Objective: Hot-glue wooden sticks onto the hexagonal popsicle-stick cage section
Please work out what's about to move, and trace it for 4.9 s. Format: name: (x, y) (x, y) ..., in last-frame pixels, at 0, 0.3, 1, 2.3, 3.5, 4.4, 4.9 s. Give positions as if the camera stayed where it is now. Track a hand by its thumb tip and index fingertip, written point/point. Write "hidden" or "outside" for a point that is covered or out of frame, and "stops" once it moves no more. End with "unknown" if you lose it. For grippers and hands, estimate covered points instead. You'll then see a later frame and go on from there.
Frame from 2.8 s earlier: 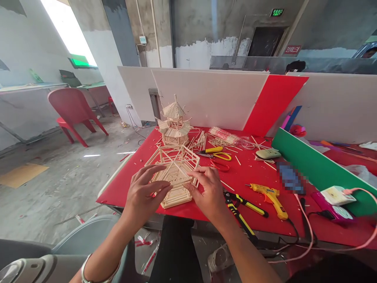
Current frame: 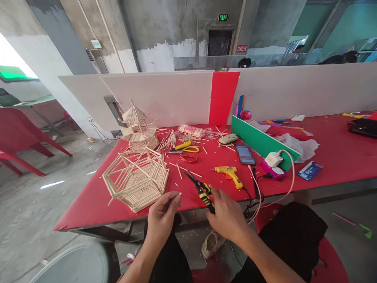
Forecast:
short wooden stick: (178, 196) (182, 193) (179, 188) (187, 227) (178, 237) (178, 198) (173, 202)
scissors with red and yellow handles: (185, 153) (185, 153) hidden (209, 235) (203, 251) (188, 167) (183, 166)
left hand: (181, 198)/(181, 198) (183, 193)/(185, 194) (180, 187)/(182, 189) (189, 225)/(195, 231) (178, 240)/(185, 246) (176, 200)/(180, 199) (171, 204)/(174, 205)
right hand: (210, 210)/(209, 187) (191, 184)/(201, 175) unknown

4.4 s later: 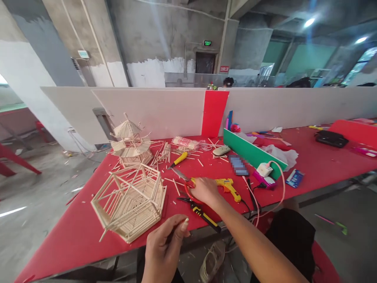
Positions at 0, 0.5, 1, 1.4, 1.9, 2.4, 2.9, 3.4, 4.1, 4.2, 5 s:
short wooden stick: (186, 222) (181, 227) (119, 210) (138, 205) (141, 208) (142, 209) (144, 210) (146, 206) (134, 206) (134, 206) (163, 227)
scissors with red and yellow handles: (188, 183) (182, 182) (182, 182) (182, 182) (182, 182) (182, 182) (182, 182) (182, 182) (182, 182) (182, 182) (186, 172)
yellow hot glue gun: (227, 186) (227, 187) (212, 195) (188, 206) (188, 208) (187, 207) (185, 198) (184, 195) (223, 183) (223, 184) (226, 187)
left hand: (184, 226)/(187, 223) (179, 231)/(182, 231) (126, 212)/(123, 220) (138, 208)/(138, 210) (141, 209)/(139, 213) (142, 209)/(138, 215) (139, 211)/(139, 215) (139, 210)/(139, 215) (139, 207)/(138, 212) (140, 206)/(138, 211) (165, 230)/(165, 229)
right hand: (189, 190)/(194, 191) (229, 193)/(230, 190) unknown

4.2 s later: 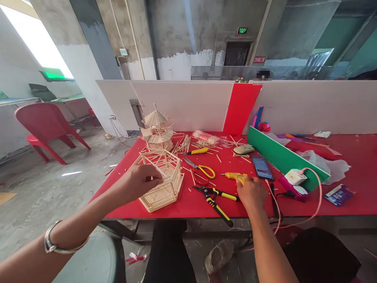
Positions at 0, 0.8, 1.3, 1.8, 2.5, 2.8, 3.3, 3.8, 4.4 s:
short wooden stick: (157, 179) (179, 200) (176, 203) (176, 209) (177, 216) (182, 221) (193, 238) (199, 240) (186, 234)
scissors with red and yellow handles: (200, 170) (203, 162) (202, 216) (201, 222) (202, 231) (205, 236) (212, 255) (216, 260) (207, 253)
left hand: (162, 180)/(160, 185) (181, 203)/(180, 203) (179, 205)/(179, 207) (181, 210)/(183, 213) (182, 216)/(184, 226) (189, 220)/(192, 228) (199, 237)/(207, 244) (202, 242)/(204, 252) (191, 236)/(198, 243)
right hand: (237, 179)/(240, 179) (200, 166)/(206, 164) (197, 230)/(206, 223) (198, 237)/(205, 228) (198, 247)/(204, 240) (212, 255)/(210, 247) (221, 277)/(217, 269) (224, 281)/(220, 274) (217, 274)/(214, 267)

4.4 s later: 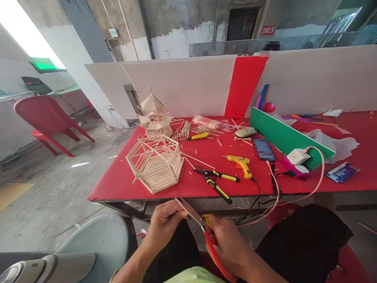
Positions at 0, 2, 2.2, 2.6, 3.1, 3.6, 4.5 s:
short wooden stick: (184, 211) (153, 159) (151, 158) (137, 152) (150, 163) (156, 165) (158, 166)
scissors with red and yellow handles: (205, 226) (193, 152) stops
yellow hot glue gun: (242, 164) hidden hidden (242, 161) (211, 159) (202, 165) (177, 159)
left hand: (189, 212)/(195, 218) (154, 163)/(153, 166) (152, 161)/(152, 164) (137, 153)/(139, 156) (149, 165)/(149, 167) (153, 167)/(154, 170) (156, 169)/(158, 171)

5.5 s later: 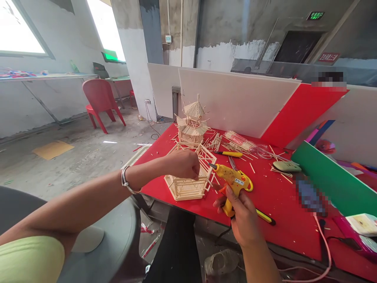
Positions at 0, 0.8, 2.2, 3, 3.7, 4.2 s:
short wooden stick: (197, 175) (198, 166) (185, 160) (189, 162) (196, 163) (198, 165)
yellow hot glue gun: (234, 182) (239, 181) (203, 180) (214, 180) (226, 180) (232, 181)
left hand: (195, 178)/(195, 179) (196, 168)/(195, 170) (183, 161)/(181, 164) (188, 163)/(187, 164) (196, 164)/(194, 165) (197, 167)/(196, 169)
right hand: (227, 188)/(225, 189) (231, 191)/(230, 197) (207, 190)/(212, 190) (218, 190)/(222, 189) (229, 191)/(232, 193) (233, 192)/(236, 192)

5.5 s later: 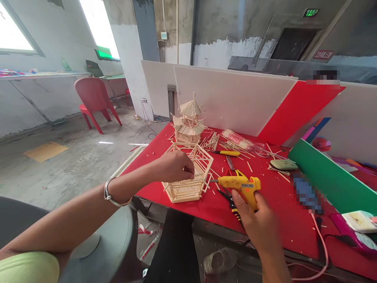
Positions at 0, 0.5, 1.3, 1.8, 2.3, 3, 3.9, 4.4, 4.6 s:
short wooden stick: (193, 177) (194, 178) (194, 179) (195, 179) (195, 180) (172, 180) (169, 184) stops
yellow hot glue gun: (243, 186) (257, 198) (284, 212) stops
left hand: (190, 176)/(191, 180) (190, 177)/(190, 182) (189, 177)/(190, 182) (189, 178)/(189, 182) (191, 179)/(190, 182) (166, 192)/(166, 179) (166, 187)/(164, 195) stops
right hand: (235, 193)/(242, 200) (262, 204)/(259, 211) (230, 192)/(228, 188) (210, 186)/(207, 180) (209, 186)/(204, 174) (180, 181)/(175, 178) (177, 182)/(172, 181) stops

